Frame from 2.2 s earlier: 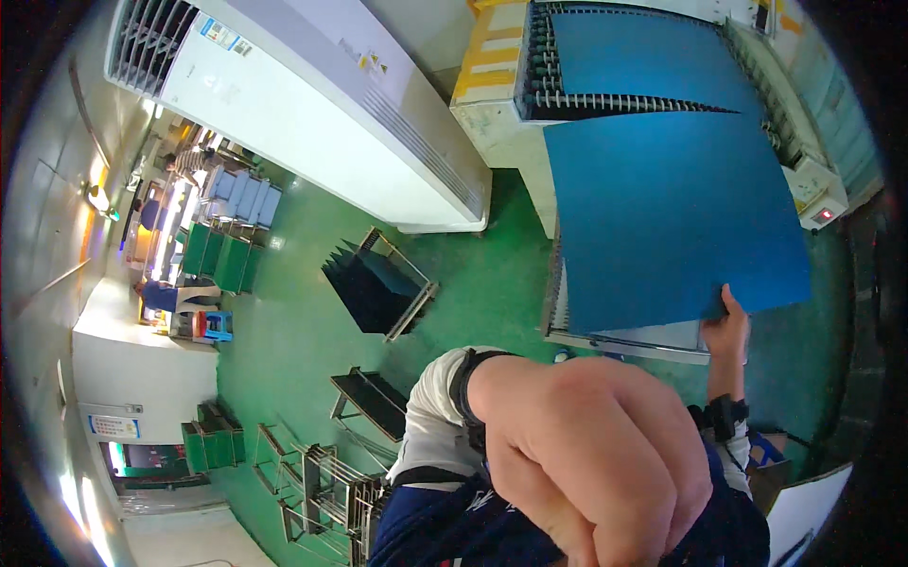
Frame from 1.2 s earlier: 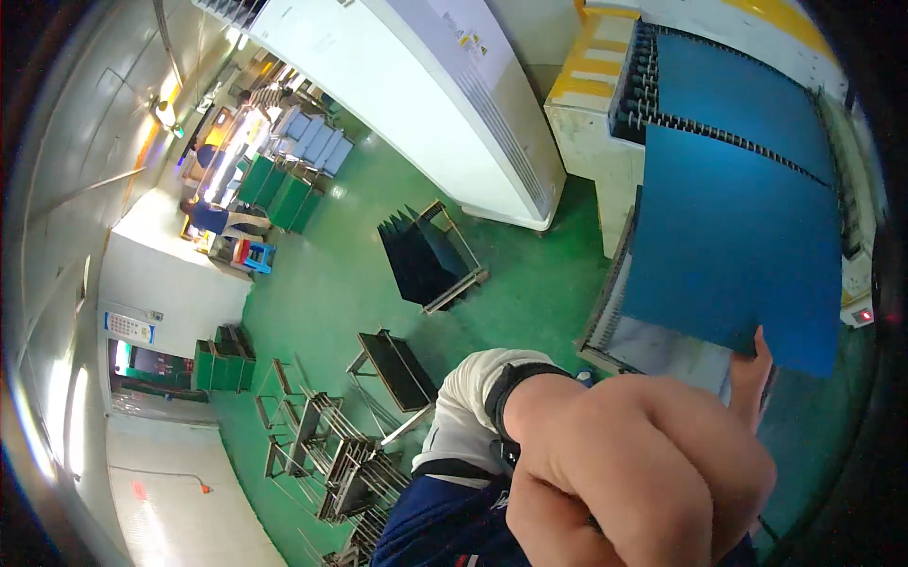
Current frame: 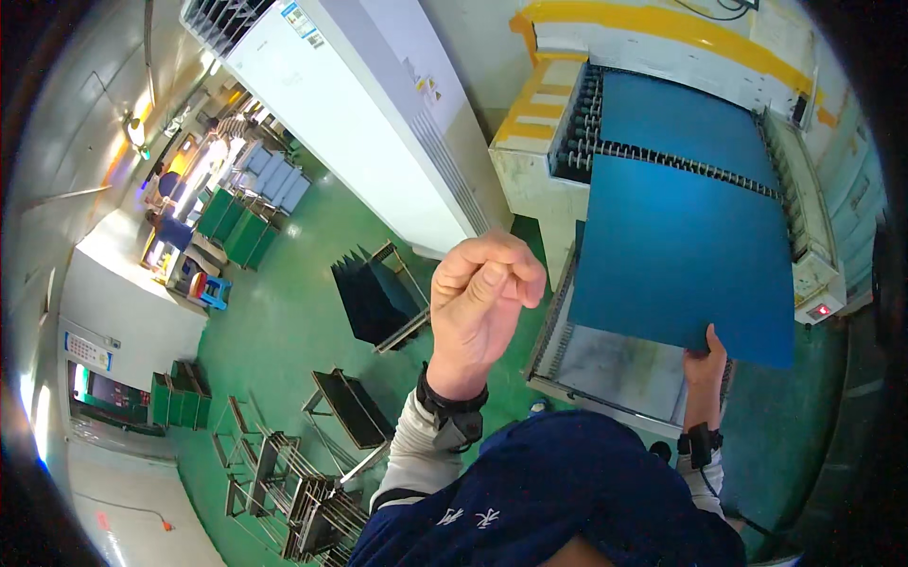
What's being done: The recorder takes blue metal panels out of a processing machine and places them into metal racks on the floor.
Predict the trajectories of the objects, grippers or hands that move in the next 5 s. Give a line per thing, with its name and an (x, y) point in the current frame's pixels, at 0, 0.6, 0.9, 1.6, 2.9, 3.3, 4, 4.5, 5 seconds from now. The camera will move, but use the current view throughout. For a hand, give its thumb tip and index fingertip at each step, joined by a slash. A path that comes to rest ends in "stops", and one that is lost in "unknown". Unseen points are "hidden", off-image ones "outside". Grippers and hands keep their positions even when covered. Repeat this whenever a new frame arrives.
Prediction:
blue metal panel: (687, 255) (685, 248) (683, 243) (681, 235) (683, 226) (684, 224) (685, 219) (686, 212) (684, 208)
left hand: (498, 271)/(515, 255) (504, 252)/(520, 207) (507, 249)/(522, 221) (494, 228)/(522, 198) (425, 223)/(485, 175) (419, 233)/(481, 199) (489, 256)/(508, 244) (519, 246)/(540, 223) (524, 239)/(541, 201)
right hand: (712, 326)/(709, 318) (709, 318)/(709, 312) (710, 314)/(708, 310) (712, 307)/(708, 302) (712, 295)/(707, 291) (714, 287)/(711, 285) (716, 280)/(711, 277) (718, 271)/(714, 271) (719, 265)/(716, 265)

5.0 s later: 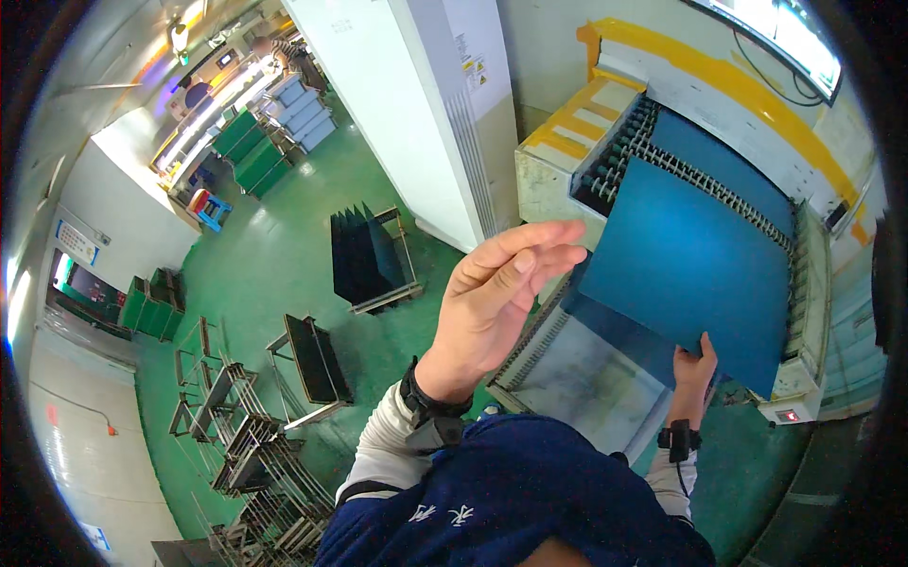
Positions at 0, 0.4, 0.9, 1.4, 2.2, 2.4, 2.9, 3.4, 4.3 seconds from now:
blue metal panel: (692, 269) (699, 259) (701, 252) (704, 247) (725, 240) stops
left hand: (528, 257)/(557, 224) (540, 267)/(563, 248) (534, 247)/(569, 204) (452, 216)/(552, 180) (442, 229)/(579, 210) (447, 232)/(589, 217) (401, 217)/(525, 156) (252, 268)/(294, 150) (267, 365)/(306, 151)
right hand: (707, 333)/(705, 332) (709, 326)/(707, 325) (712, 316)/(710, 314) (714, 308)/(709, 306) (700, 300)/(683, 303) (699, 304)/(684, 306) (685, 309)/(687, 310) (675, 321)/(680, 311) (670, 333)/(679, 313)

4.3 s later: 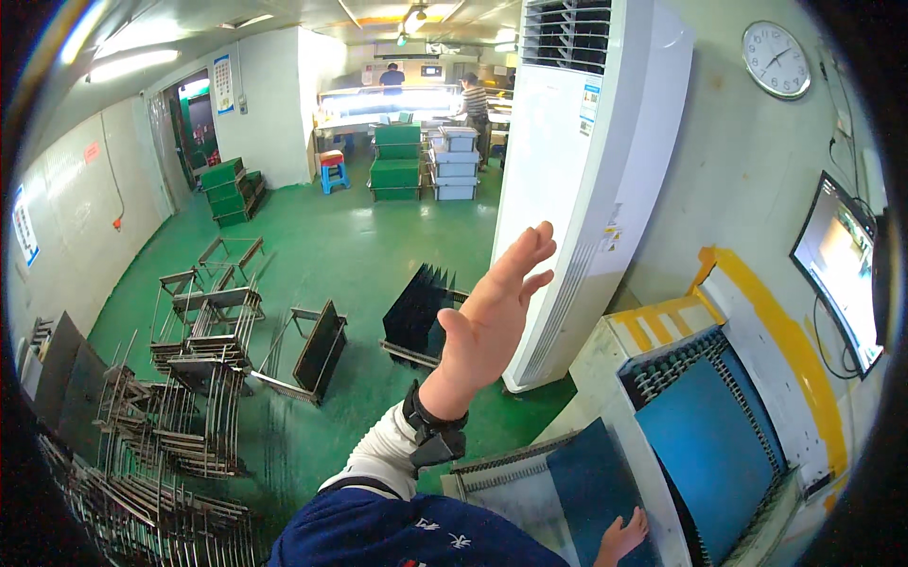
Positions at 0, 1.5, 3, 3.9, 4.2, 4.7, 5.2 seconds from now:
left hand: (426, 312)/(528, 227) (562, 487)/(578, 454) (590, 359)/(568, 360) (581, 549)/(611, 544) (607, 506)/(607, 531) (590, 558)/(608, 551) (580, 534)/(585, 535)

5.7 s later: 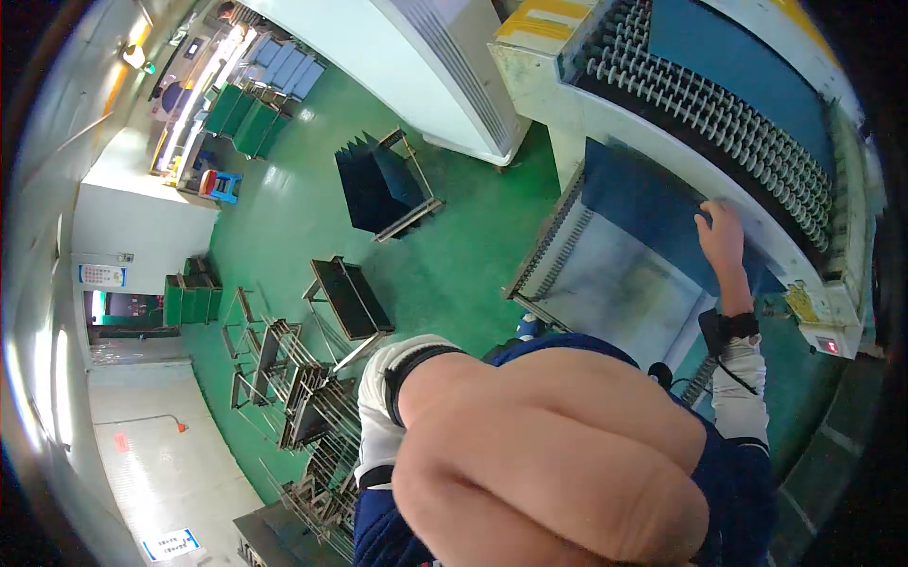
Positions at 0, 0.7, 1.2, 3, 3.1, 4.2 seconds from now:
blue metal panel: (664, 220) (650, 217) (659, 223) (760, 159) (759, 159) (739, 130)
left hand: outside outside outside (499, 214)/(502, 242) (504, 201)/(506, 229) (625, 199)/(635, 212)
right hand: (699, 219)/(706, 207) (693, 221)/(701, 207) (725, 217)/(736, 207) (725, 219)/(719, 221) (723, 218)/(717, 220) (733, 84)/(742, 73)

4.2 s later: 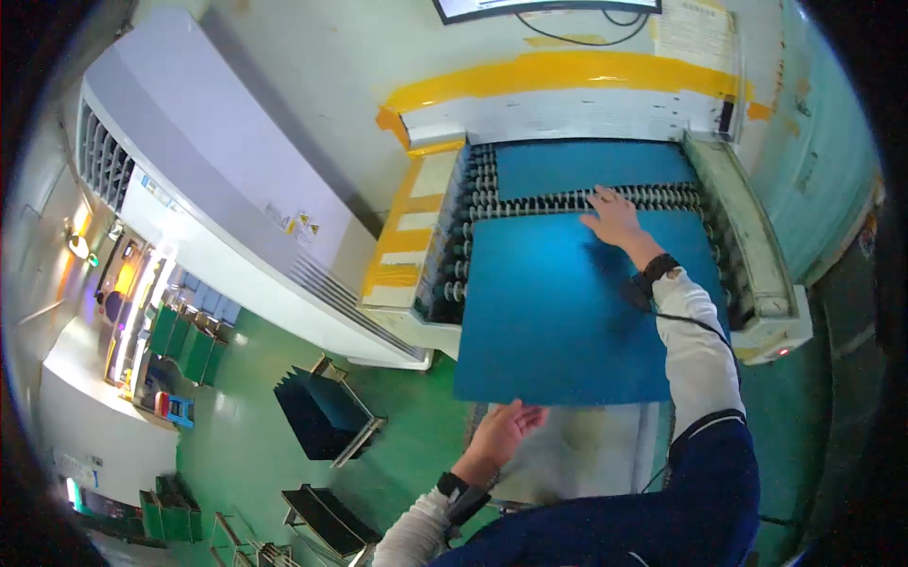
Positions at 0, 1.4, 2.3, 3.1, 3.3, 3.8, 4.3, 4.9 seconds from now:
blue metal panel: (585, 305) (598, 272) (600, 257) (583, 205) stops
left hand: (515, 400)/(528, 406) (528, 356)/(540, 353) (452, 441)/(461, 441) (460, 448)/(458, 439) (472, 450)/(461, 432) (487, 482)/(480, 474) (510, 504)/(497, 491) (503, 511)/(484, 499)
right hand: (584, 219)/(590, 198) (575, 285)/(577, 247) (572, 269)/(574, 237) (624, 498)/(622, 510) (588, 500)/(586, 515) (543, 503)/(544, 517) (549, 502)/(550, 513) (556, 496)/(558, 502)

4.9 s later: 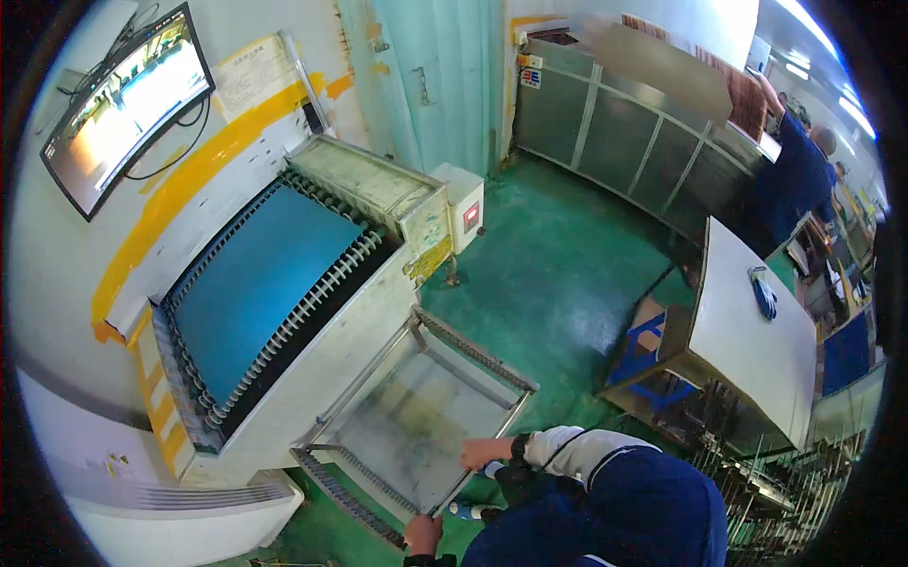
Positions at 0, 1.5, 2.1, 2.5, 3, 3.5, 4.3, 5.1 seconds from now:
slotted metal rack: (414, 422) (398, 444) (409, 455) (406, 452) (406, 449) (404, 449) (404, 442) (419, 448)
left hand: (445, 521)/(426, 529) (452, 520)/(461, 516) (447, 504)/(463, 508) (446, 503)/(465, 497) (449, 500)/(460, 501) (450, 498)/(462, 499) (374, 505)/(364, 512) (412, 514)/(399, 511)
right hand: (459, 473)/(468, 473) (326, 432)/(331, 419) (335, 411)/(342, 406) (332, 415)/(337, 412) (330, 412)/(336, 407) (329, 408)/(329, 407) (365, 363)/(367, 356) (450, 354)/(442, 354)

